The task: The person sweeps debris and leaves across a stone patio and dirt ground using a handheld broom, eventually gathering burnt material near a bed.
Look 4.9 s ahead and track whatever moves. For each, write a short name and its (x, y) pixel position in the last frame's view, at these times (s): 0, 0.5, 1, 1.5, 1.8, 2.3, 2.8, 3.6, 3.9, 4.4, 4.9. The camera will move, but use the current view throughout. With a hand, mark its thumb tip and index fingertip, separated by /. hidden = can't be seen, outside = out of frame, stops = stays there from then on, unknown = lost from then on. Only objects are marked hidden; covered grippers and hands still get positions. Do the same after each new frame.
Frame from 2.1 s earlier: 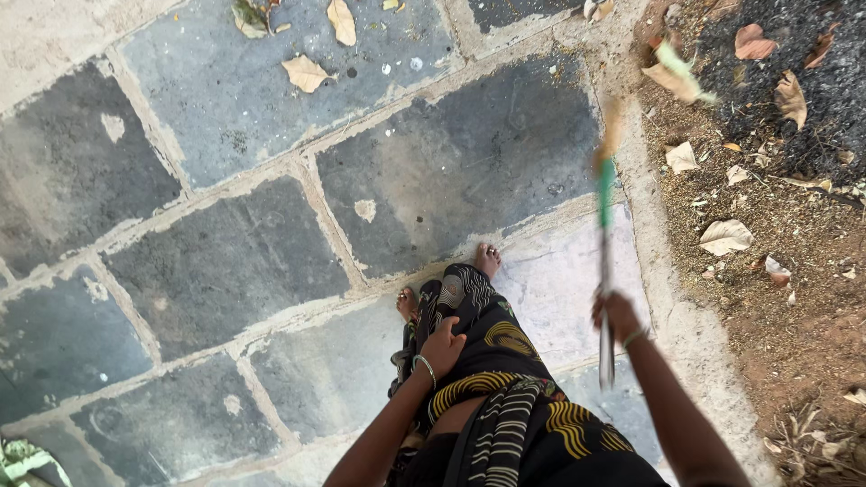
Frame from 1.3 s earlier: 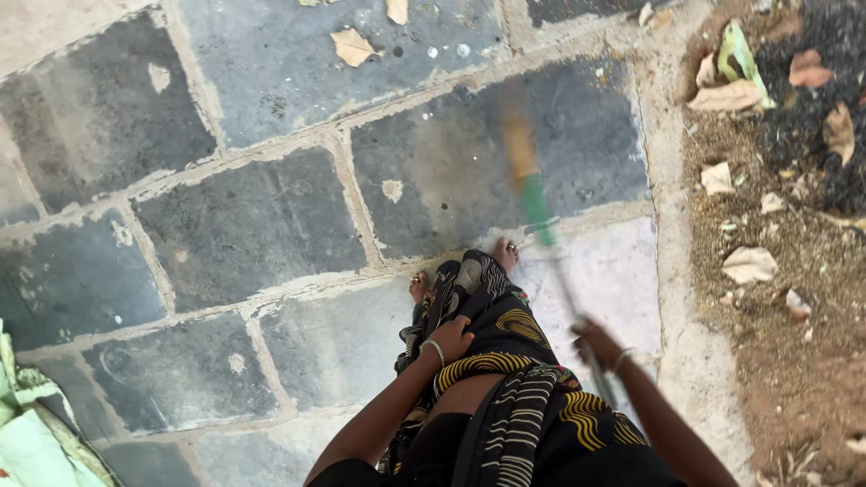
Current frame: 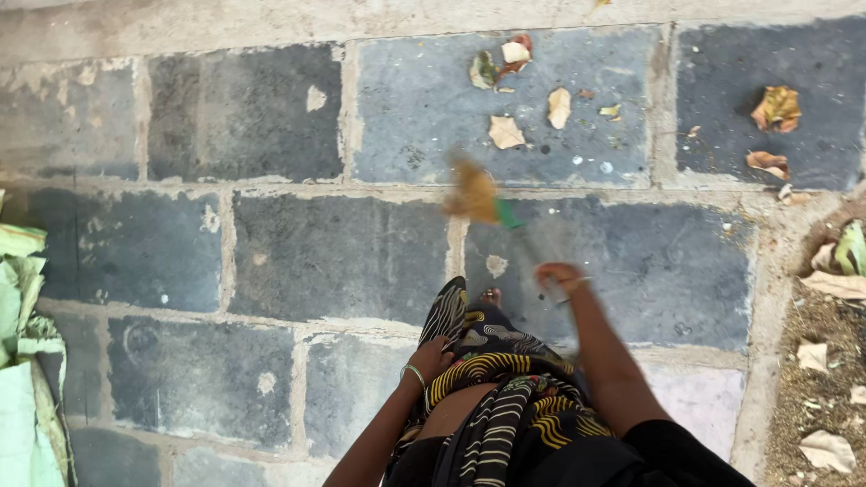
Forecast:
grass broom with green collar and metal handle: (506, 214) (465, 165) (501, 118) (483, 62) (322, 88) (508, 17) (386, 41) (427, 84) (412, 137) (398, 6) outside
broad beige dry leaf: (506, 131) (614, 28) (641, 30) (641, 30) (641, 30) (641, 30) hidden hidden hidden hidden hidden
oval beige dry leaf: (559, 107) (591, 28) (616, 30) (616, 30) (616, 30) (616, 30) hidden hidden hidden hidden hidden
curled green leaf: (482, 70) (482, 70) (482, 70) outside outside hidden hidden hidden hidden hidden hidden
curled red and cream leaf: (516, 53) (516, 53) (516, 53) outside outside outside hidden hidden hidden hidden hidden
left hand: (454, 352)/(448, 336) (435, 322)/(430, 308) (414, 271)/(411, 260) (393, 214)/(390, 203) (355, 190)/(354, 183) (300, 179)/(303, 175) (309, 159)/(314, 154) (312, 160)/(319, 154) (316, 151)/(323, 146) (297, 140)/(297, 136) (286, 93)/(287, 95)
right hand: (533, 262)/(529, 269) (472, 261)/(474, 263) (525, 166)/(522, 169) (485, 157)/(499, 154) (364, 141)/(370, 138) (498, 58)/(500, 62) (385, 134)/(390, 140) (410, 187)/(409, 179) (414, 195)/(418, 198) (386, 107)/(402, 101) outside/(334, 0)

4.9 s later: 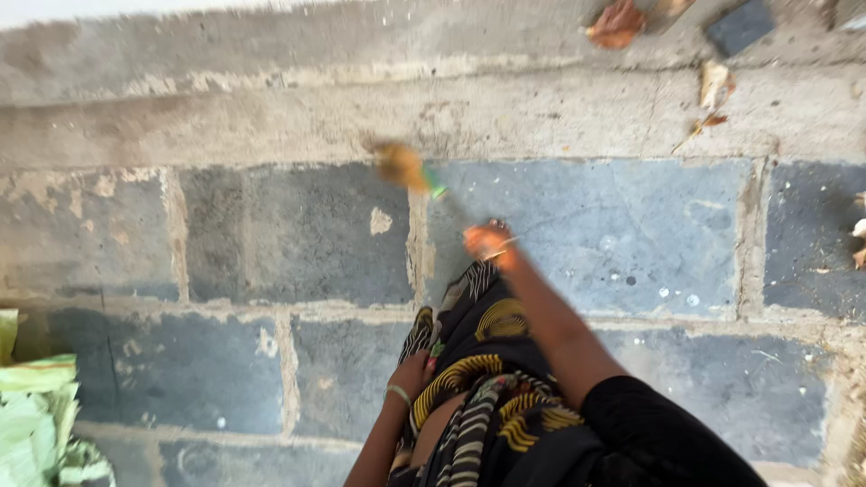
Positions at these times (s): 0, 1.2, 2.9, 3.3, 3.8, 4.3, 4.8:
grass broom with green collar and metal handle: (433, 181) outside outside (625, 5) (733, 28) (774, 3) outside
large reddish-brown dry leaf: (616, 23) (616, 23) (616, 23) outside (853, 21) (853, 21) outside
left hand: (435, 361)/(429, 354) (385, 173)/(383, 165) (468, 91)/(467, 85) (469, 97)/(467, 91) (487, 98)/(484, 96) (521, 91)/(517, 89) (590, 67)/(584, 62)
right hand: (468, 224)/(468, 235) (435, 21)/(435, 25) (624, 5)/(625, 2) (542, 78)/(541, 78) (684, 81)/(680, 78) (744, 51)/(739, 48) (696, 70)/(699, 62)

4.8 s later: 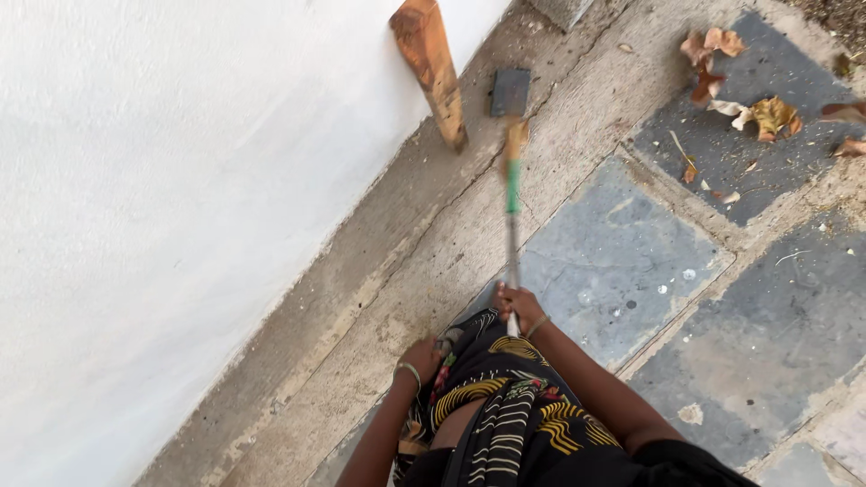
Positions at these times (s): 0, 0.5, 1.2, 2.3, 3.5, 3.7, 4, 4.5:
grass broom with green collar and metal handle: (513, 187) (605, 138) (531, 109) (463, 143) (530, 65) (496, 77) outside outside
orange-brown wooden post: (433, 68) (433, 68) (436, 82) (406, 205) (413, 203) (427, 176) (431, 167) (420, 168)
large reddish-brown dry leaf: (706, 85) (730, 73) stops
left hand: (439, 351)/(434, 341) (412, 178)/(405, 158) (436, 36)/outside (395, 191)/(402, 171) (399, 194)/(401, 172) (416, 165)/(417, 142) (427, 145)/(428, 120) (409, 146)/(406, 122)
right hand: (500, 290)/(496, 287) (537, 226)/(537, 229) (540, 224)/(541, 226) (533, 215)/(539, 213) (544, 164)/(544, 170) (539, 118)/(536, 120) (530, 87)/(527, 89) (511, 49)/(507, 53)

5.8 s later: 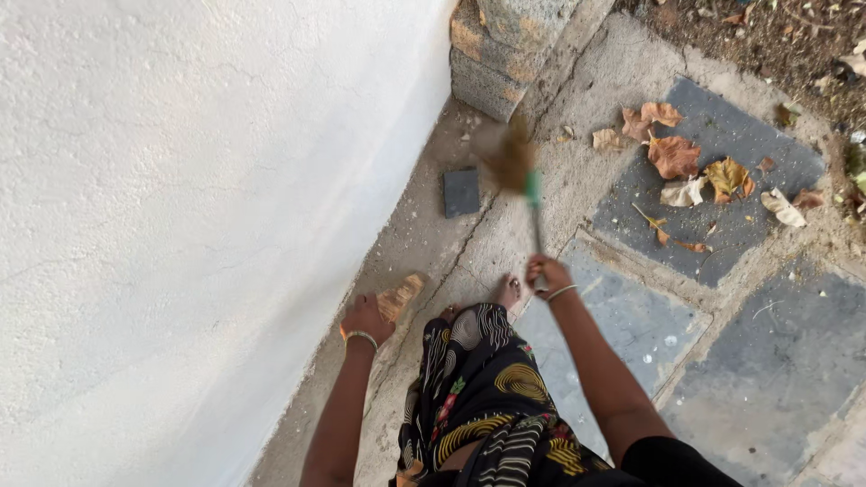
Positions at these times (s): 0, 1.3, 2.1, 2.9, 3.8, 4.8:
grass broom with green collar and metal handle: (533, 188) (539, 260) (596, 326) (630, 479) (656, 305) (668, 228)
orange-brown wooden post: (391, 302) (380, 213) (379, 221) (378, 214) (370, 224) (370, 224)
left hand: (389, 325)/(372, 299) (372, 223)/(365, 204) (363, 239)/(346, 195) (367, 233)/(345, 194) (379, 306)/(362, 283) (487, 270)/(472, 249)
right hand: (525, 260)/(520, 260) (544, 413)/(542, 407) (577, 476)/(570, 476) outside (658, 314)/(660, 324) (711, 287)/(694, 281)

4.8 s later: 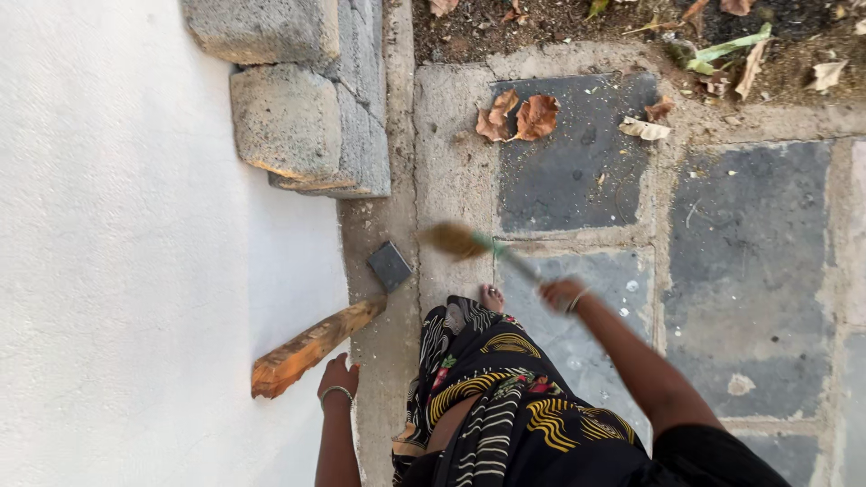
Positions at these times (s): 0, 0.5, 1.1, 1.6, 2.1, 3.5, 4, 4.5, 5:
grass broom with green collar and metal handle: (490, 245) (529, 157) (429, 57) (430, 13) outside outside outside (466, 125) (599, 76)
left hand: (358, 364)/(345, 352) (361, 356)/(348, 347) (349, 252)/(338, 244) (350, 217)/(341, 212) (360, 213)/(350, 211) (386, 182)/(379, 175) (416, 180)/(408, 172) (431, 213)/(423, 202) (444, 249)/(430, 240)
right hand: (547, 271)/(532, 274) (551, 267)/(540, 270) (467, 132)/(459, 138) (451, 81)/(439, 84) outside (584, 16)/(580, 22) (598, 59)/(597, 63) (503, 180)/(504, 182) (587, 204)/(583, 200)

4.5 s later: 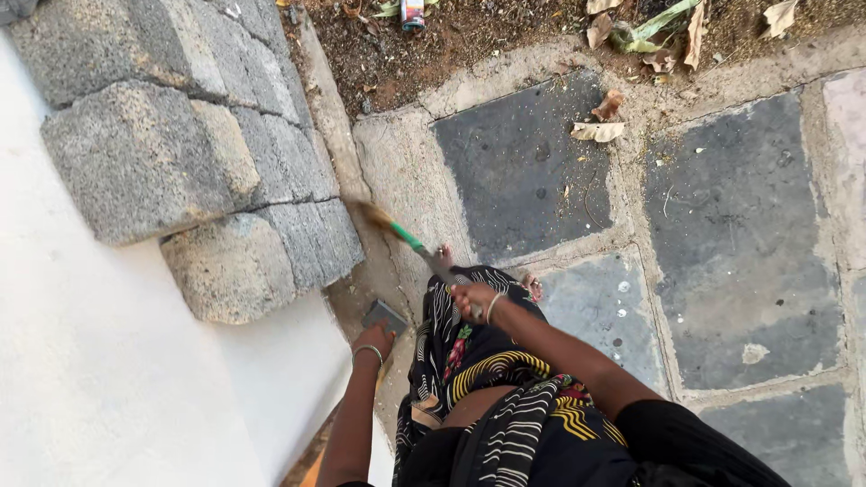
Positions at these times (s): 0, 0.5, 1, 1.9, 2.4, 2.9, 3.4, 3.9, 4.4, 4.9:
grass broom with green collar and metal handle: (405, 235) (523, 159) (598, 189) (729, 157) (673, 376) (685, 187) (699, 133) (727, 290) (833, 164) (854, 294)
long cream dry leaf: (597, 131) (597, 131) (597, 131) (766, 138) (843, 70) (843, 70) hidden hidden hidden hidden
left hand: (396, 331)/(386, 316) (417, 365)/(402, 354) (441, 386)/(428, 370) (459, 352)/(446, 335) (453, 265)/(446, 247) (441, 187)/(436, 167) (464, 153)/(460, 133) (496, 138)/(494, 119) (586, 138)/(581, 119) (683, 146)/(678, 126)
right hand: (456, 280)/(458, 283) (544, 291)/(540, 286) (640, 266)/(637, 265) (726, 297)/(720, 302) (630, 389)/(620, 390) (593, 288)/(606, 280) (617, 249)/(631, 242) (636, 296)/(642, 292) (727, 274)/(745, 265) (752, 281)/(758, 287)

